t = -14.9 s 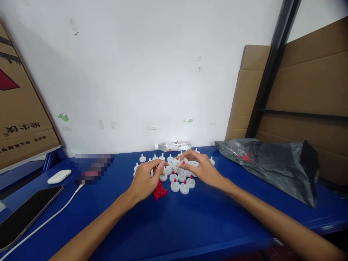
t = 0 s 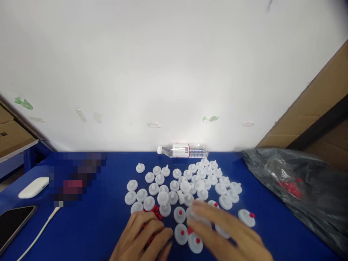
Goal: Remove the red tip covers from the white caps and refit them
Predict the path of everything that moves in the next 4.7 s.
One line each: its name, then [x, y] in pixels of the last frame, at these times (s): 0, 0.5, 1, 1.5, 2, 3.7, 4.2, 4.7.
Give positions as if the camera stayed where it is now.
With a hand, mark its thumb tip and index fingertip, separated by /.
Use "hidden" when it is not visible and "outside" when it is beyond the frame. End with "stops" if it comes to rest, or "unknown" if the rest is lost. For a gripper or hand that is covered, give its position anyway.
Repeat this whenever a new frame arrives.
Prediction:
white nozzle cap: hidden [222, 184] [214, 194] stops
white nozzle cap: [225, 202] [225, 202] [225, 202] [225, 202] [226, 202] [196, 216] hidden hidden
red tip cover: hidden [217, 183] [212, 191] [216, 192] stops

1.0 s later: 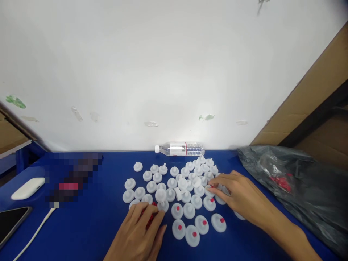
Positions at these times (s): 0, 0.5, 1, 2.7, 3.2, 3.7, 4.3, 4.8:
white nozzle cap: [220, 199] [220, 199] [221, 197] [193, 210] hidden hidden [229, 192] [220, 202]
red tip cover: hidden hidden hidden hidden hidden hidden [227, 191] [223, 199]
left hand: [159, 222]/[165, 214] [157, 223]/[161, 216] [156, 223]/[162, 218] [163, 229]/[168, 225] unknown
right hand: [210, 187]/[208, 184] [223, 194]/[221, 191] [223, 201]/[217, 193] [199, 216]/[191, 201] unknown

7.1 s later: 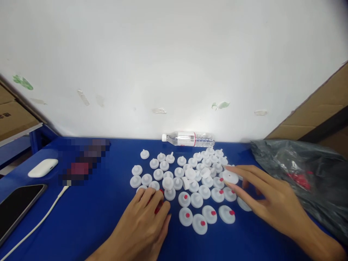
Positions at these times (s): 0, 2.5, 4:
white nozzle cap: [231, 176] [222, 205] [238, 185]
red tip cover: hidden [214, 217] [243, 181]
left hand: [167, 212]/[168, 212] [168, 212]/[169, 212] [170, 212]/[175, 207]
right hand: [233, 184]/[226, 169] [224, 212]/[216, 210] [240, 171]/[242, 167]

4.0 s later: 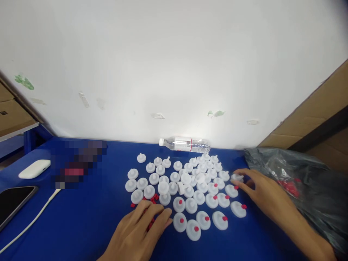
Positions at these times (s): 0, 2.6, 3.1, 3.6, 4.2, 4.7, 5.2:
white nozzle cap: [237, 178] [240, 166] [237, 182] stops
white nozzle cap: [224, 175] [224, 175] [224, 175] [223, 174] [238, 169] [237, 193] [225, 198]
left hand: [164, 216]/[170, 212] [152, 213]/[162, 210] unknown
right hand: [234, 178]/[235, 173] [234, 162]/[236, 164] [232, 174]/[235, 180] [231, 178]/[223, 175] [237, 172]/[235, 166] [238, 195]/[230, 186] [225, 200]/[219, 193]

